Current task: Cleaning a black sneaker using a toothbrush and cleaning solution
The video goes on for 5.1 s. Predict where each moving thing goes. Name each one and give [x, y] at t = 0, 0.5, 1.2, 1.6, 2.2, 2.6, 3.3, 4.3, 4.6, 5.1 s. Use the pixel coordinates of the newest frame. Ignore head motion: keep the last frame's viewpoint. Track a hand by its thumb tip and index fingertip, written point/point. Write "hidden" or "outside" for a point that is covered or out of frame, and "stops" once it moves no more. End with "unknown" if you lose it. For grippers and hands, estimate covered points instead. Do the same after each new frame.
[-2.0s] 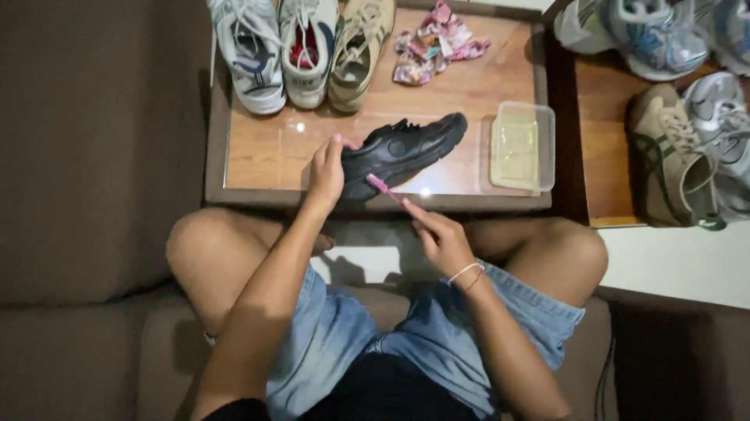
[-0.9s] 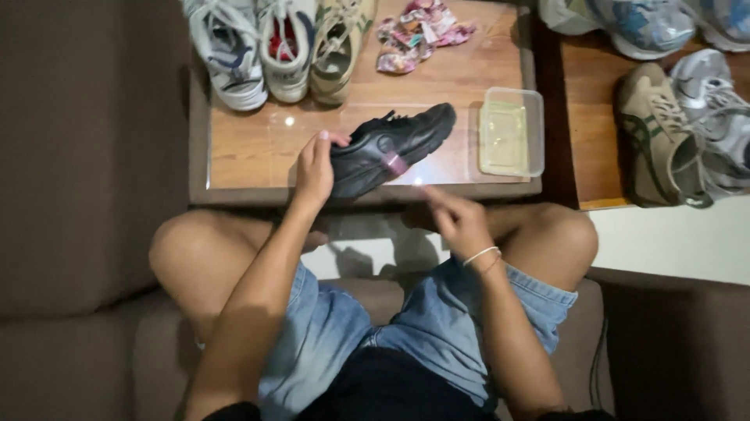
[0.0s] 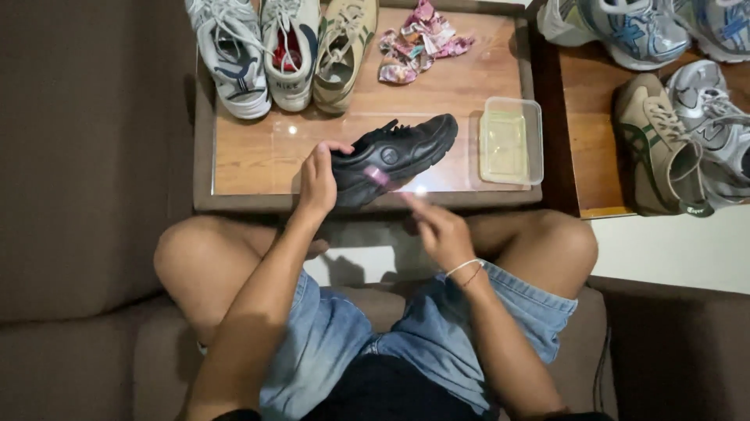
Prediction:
pink toothbrush: [398, 194] [432, 178] [412, 183] [453, 166] [435, 187] [443, 175] [441, 185] [456, 169] [432, 187] [427, 182]
right hand: [418, 220]/[405, 202] [445, 211]/[434, 193] [424, 211]/[414, 197] [462, 202]/[455, 175] [445, 212]/[435, 191] [446, 210]/[438, 188] [448, 206]/[443, 188] [461, 198]/[459, 173] [443, 210]/[435, 188] [435, 208]/[429, 186]

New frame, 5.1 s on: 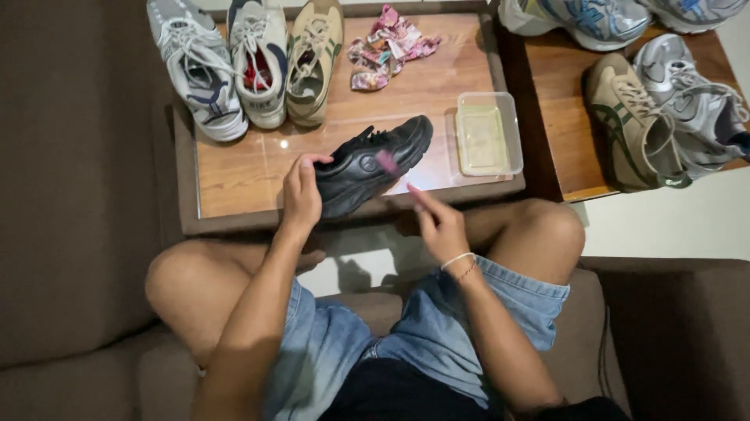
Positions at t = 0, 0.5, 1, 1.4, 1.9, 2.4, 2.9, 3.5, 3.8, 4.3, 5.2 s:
pink toothbrush: [407, 184] [448, 172] [434, 181] [421, 188] [424, 175] [406, 186] [390, 181] [385, 195] [384, 202] [406, 181] [432, 179]
right hand: [418, 208]/[408, 187] [454, 199]/[451, 172] [443, 206]/[436, 183] [431, 208]/[423, 190] [434, 199]/[425, 179] [415, 209]/[407, 191] [406, 208]/[395, 184] [400, 217]/[386, 196] [402, 228]/[384, 206] [420, 207]/[408, 187] [441, 199]/[433, 181]

